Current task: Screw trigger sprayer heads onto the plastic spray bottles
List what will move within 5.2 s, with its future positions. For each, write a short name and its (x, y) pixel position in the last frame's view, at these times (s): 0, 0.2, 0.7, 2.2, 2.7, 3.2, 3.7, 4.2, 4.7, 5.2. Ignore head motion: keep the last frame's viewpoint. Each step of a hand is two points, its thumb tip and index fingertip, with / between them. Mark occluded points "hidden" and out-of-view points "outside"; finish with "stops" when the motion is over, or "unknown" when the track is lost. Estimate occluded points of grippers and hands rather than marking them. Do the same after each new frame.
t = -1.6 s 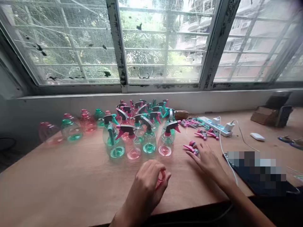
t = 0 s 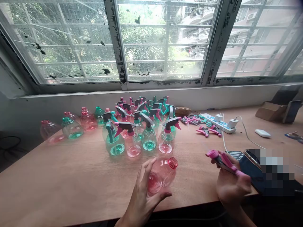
pink translucent plastic bottle: (161, 176) (161, 175) (166, 176) (162, 183) (163, 184) (163, 184) (163, 183) stops
pink and black trigger sprayer head: (226, 163) (230, 168) (207, 171) (193, 171) (194, 166) (194, 170) (197, 171) stops
left hand: (169, 191)/(156, 160) (162, 184)/(158, 161) (160, 184)/(163, 164) (162, 208)/(152, 165) (157, 205)/(150, 166) (148, 195)/(149, 164) (150, 201)/(149, 164) (144, 192)/(150, 161) (151, 190)/(150, 162) (152, 190)/(151, 163)
right hand: (242, 169)/(219, 155) (251, 166)/(225, 163) (223, 171)/(202, 168) (184, 181)/(180, 170) (184, 175)/(181, 171) (185, 185)/(182, 175) (184, 182)/(182, 175) (185, 181)/(183, 175) stops

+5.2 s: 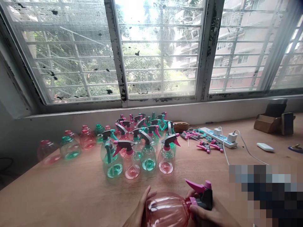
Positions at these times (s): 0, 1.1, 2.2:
pink and black trigger sprayer head: (203, 195) (204, 198) (203, 202)
right hand: (191, 206)/(189, 199) (192, 211)/(189, 205) (191, 218)/(185, 205)

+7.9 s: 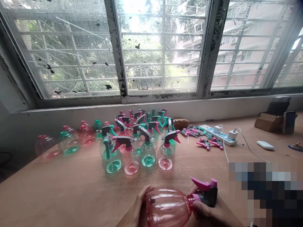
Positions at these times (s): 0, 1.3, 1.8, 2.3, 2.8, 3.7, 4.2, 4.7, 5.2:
pink translucent plastic bottle: (168, 207) (166, 212) (167, 210) (167, 210) (167, 209) (167, 210) (168, 210) (168, 210) (165, 213)
pink and black trigger sprayer head: (207, 193) (207, 201) (208, 199) (208, 199) (208, 199) (205, 194) (207, 195) (207, 195) (206, 204)
left hand: (146, 203)/(151, 185) (142, 225)/(147, 182) (146, 216)/(149, 183) (146, 208)/(150, 183) (150, 226)/(154, 189) (148, 220)/(154, 190) (147, 211)/(153, 188) outside/(150, 186) outside/(149, 185)
right hand: (193, 203)/(192, 199) (193, 214)/(189, 203) (193, 211)/(189, 202) (191, 209)/(189, 206) (193, 214)/(184, 199) (191, 208)/(189, 200) (192, 208)/(190, 200) (192, 207)/(189, 200) (193, 220)/(191, 209)

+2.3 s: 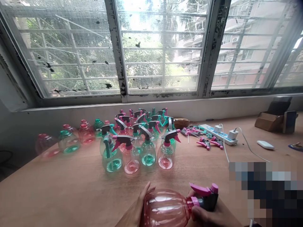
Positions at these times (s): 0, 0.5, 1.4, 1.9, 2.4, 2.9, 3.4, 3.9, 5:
left hand: (146, 207)/(150, 182) (150, 224)/(153, 187) (147, 218)/(154, 189) (147, 210)/(153, 186) outside/(150, 184) outside/(149, 184) outside/(152, 188) (146, 210)/(149, 181) (149, 209)/(150, 183)
right hand: (191, 208)/(189, 205) (193, 212)/(184, 198) (191, 206)/(189, 199) (192, 206)/(190, 198) (192, 206)/(189, 199) (192, 218)/(190, 207) (191, 212)/(189, 205) (191, 205)/(187, 199) (191, 206)/(185, 198)

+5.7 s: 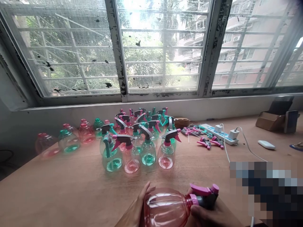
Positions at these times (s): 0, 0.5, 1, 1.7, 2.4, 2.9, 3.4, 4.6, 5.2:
left hand: (149, 209)/(149, 182) (147, 208)/(148, 182) (149, 219)/(149, 182) (149, 210)/(146, 180) (146, 209)/(149, 181) (152, 224)/(152, 187) outside/(151, 185) outside/(149, 183) outside/(151, 185)
right hand: (192, 207)/(186, 202) (192, 207)/(188, 202) (192, 207)/(190, 202) (191, 209)/(192, 203) (191, 211)/(190, 203) (192, 200)/(189, 196) (192, 207)/(192, 204) (192, 203)/(191, 200) (192, 202)/(192, 201)

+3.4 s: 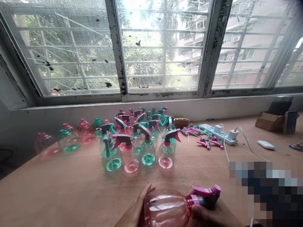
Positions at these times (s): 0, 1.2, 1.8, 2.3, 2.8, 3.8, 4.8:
pink and black trigger sprayer head: (208, 197) (208, 196) (208, 195) (208, 195) (210, 193) (209, 191) (208, 191)
right hand: (191, 206)/(191, 204) (191, 202)/(190, 200) (192, 202)/(192, 201) (191, 202)/(192, 202) (193, 197)/(192, 199) (192, 196)/(193, 205) (191, 195)/(192, 201)

